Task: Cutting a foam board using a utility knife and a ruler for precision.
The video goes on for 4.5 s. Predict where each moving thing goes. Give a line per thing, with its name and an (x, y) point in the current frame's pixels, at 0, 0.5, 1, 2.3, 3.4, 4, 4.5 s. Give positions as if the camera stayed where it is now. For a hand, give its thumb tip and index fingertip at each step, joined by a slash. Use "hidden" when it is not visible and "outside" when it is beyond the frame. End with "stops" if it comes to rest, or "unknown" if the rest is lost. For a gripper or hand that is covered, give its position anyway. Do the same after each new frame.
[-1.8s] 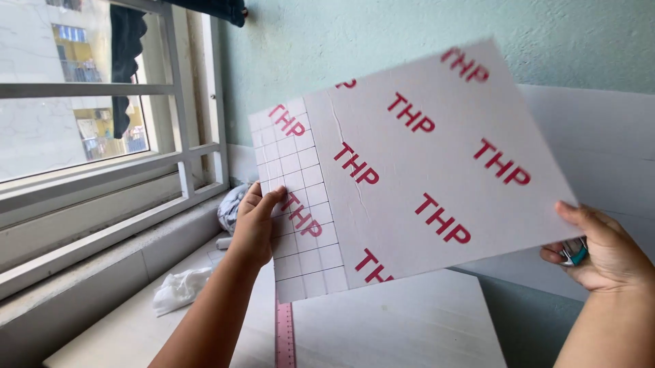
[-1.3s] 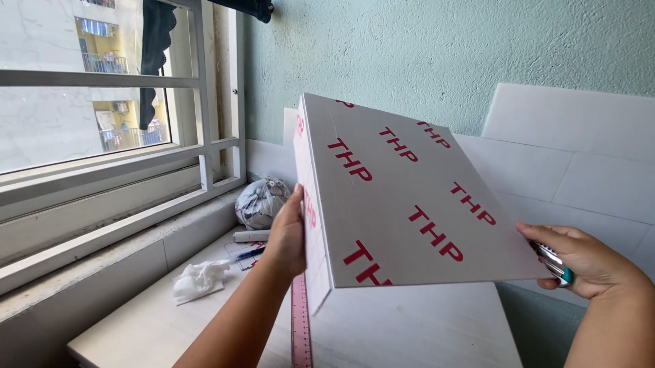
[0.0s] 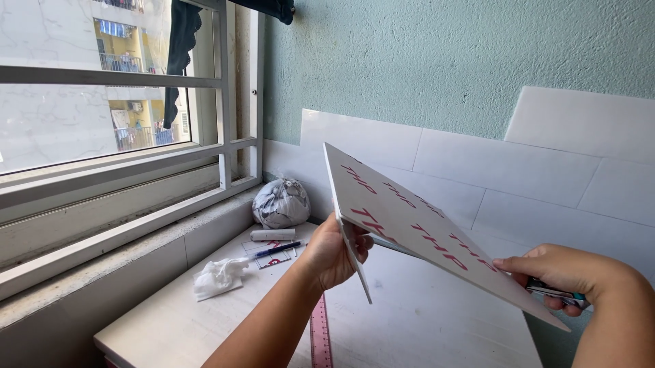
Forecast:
white foam board with red THP print: (409, 225) (408, 223) (420, 223) (401, 192) (422, 184) (413, 186) (429, 191)
silver utility knife: (542, 288) (538, 288) (556, 289) (576, 232) (615, 214) (607, 208) (618, 215)
left hand: (354, 210)/(361, 221) (340, 200)/(348, 223) (340, 201)/(359, 228) (349, 237)/(344, 233) (351, 242)/(347, 242) (347, 241)/(345, 243) (345, 242)/(346, 246)
right hand: (491, 259)/(512, 291) (486, 260)/(515, 285) (500, 258)/(540, 283) (558, 188)/(550, 228) (613, 166)/(585, 198) (602, 163)/(577, 199) (611, 165)/(597, 199)

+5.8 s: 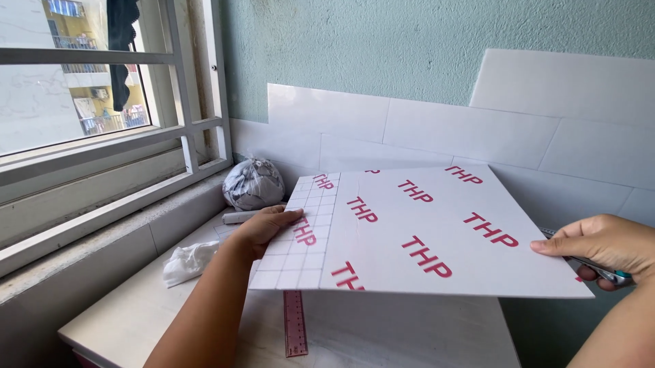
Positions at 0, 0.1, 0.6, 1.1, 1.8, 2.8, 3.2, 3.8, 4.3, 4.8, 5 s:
white foam board with red THP print: (409, 227) (411, 236) (426, 293) (449, 309) (436, 317) stops
silver utility knife: (588, 262) (588, 267) (499, 210) (385, 242) (371, 260) (373, 251) (383, 261) (379, 268) (373, 274) (360, 258) (364, 260)
left hand: (302, 213)/(299, 217) (308, 217)/(308, 219) (336, 247)/(323, 247) (341, 287)/(323, 269) (333, 265)/(319, 256) (377, 246)/(376, 233) (386, 253)/(383, 244) (377, 252)/(383, 257) (373, 250)/(387, 272) (356, 236)/(370, 252) (365, 246)/(369, 244)
right hand: (528, 244)/(550, 259) (536, 247)/(552, 259) (488, 219)/(495, 246) (383, 245)/(382, 240) (372, 255)/(375, 240) (387, 235)/(382, 253) (391, 239)/(379, 276) (392, 247)/(379, 274) (382, 249)/(386, 270) (376, 256)/(371, 250) (378, 246)/(376, 248)

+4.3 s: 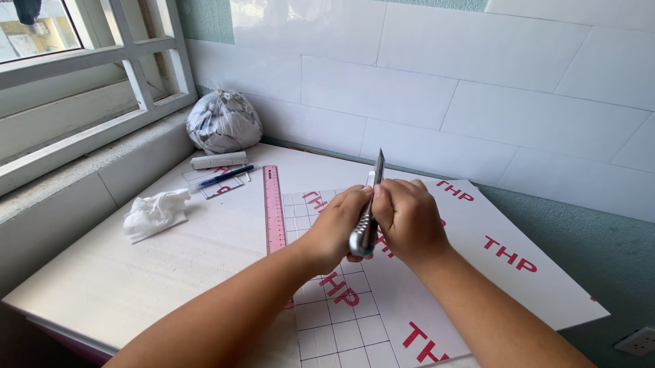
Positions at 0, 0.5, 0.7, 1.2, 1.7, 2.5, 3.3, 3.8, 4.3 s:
silver utility knife: (366, 215) (352, 198) stops
left hand: (366, 188)/(382, 212) (348, 174)/(362, 191) (358, 184)/(361, 182) (348, 178)/(356, 183) (348, 179)/(358, 187) (344, 175)/(354, 183) (346, 178)/(354, 184) (346, 178)/(357, 188) (347, 181)/(356, 190)
right hand: (377, 187)/(380, 210) (370, 195)/(365, 188) (373, 184)/(370, 186) (362, 201)/(372, 195) (364, 193)/(363, 187) (356, 195)/(358, 186) (374, 183)/(370, 183) (357, 196)/(358, 188) (359, 195)/(359, 185)

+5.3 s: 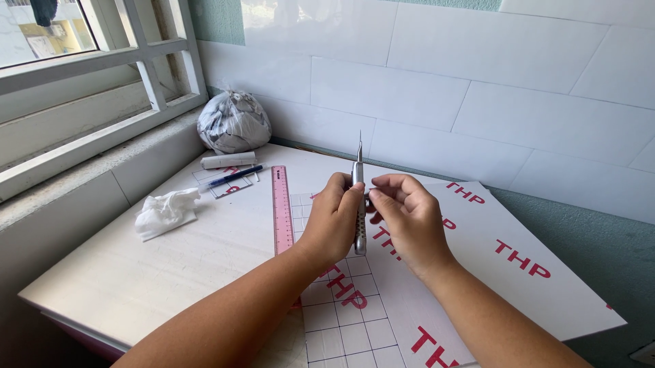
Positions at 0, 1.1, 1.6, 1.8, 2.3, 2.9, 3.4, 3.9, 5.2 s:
silver utility knife: (359, 204) (366, 210) (381, 222) (383, 223) (387, 224) (378, 222) (389, 228) (375, 219) (379, 223)
left hand: (357, 188)/(366, 194) (363, 195)/(365, 206) (380, 208)/(373, 179) (386, 213)/(380, 175) (389, 213)/(386, 178) (379, 210)/(379, 181) (391, 215)/(391, 181) (372, 201)/(372, 177) (380, 205)/(383, 178)
right hand: (372, 194)/(372, 187) (376, 198)/(373, 190) (390, 187)/(388, 180) (395, 183)/(389, 183) (421, 170)/(389, 199) (393, 183)/(388, 184) (431, 174)/(389, 189) (385, 188)/(382, 174) (397, 188)/(391, 190)

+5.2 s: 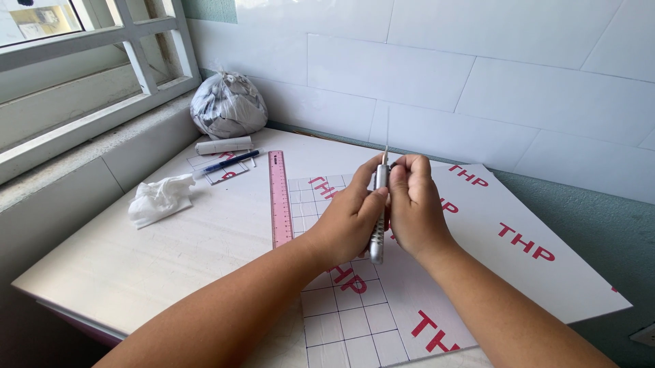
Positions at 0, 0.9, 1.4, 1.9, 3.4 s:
left hand: (380, 187)/(384, 160) (381, 187)/(387, 160) (392, 200)/(393, 156) (390, 195)/(400, 162) (380, 176)/(385, 139)
right hand: (398, 170)/(392, 172) (397, 166)/(393, 172) (413, 159)/(388, 188) (409, 158)/(390, 180) (397, 154)/(380, 173)

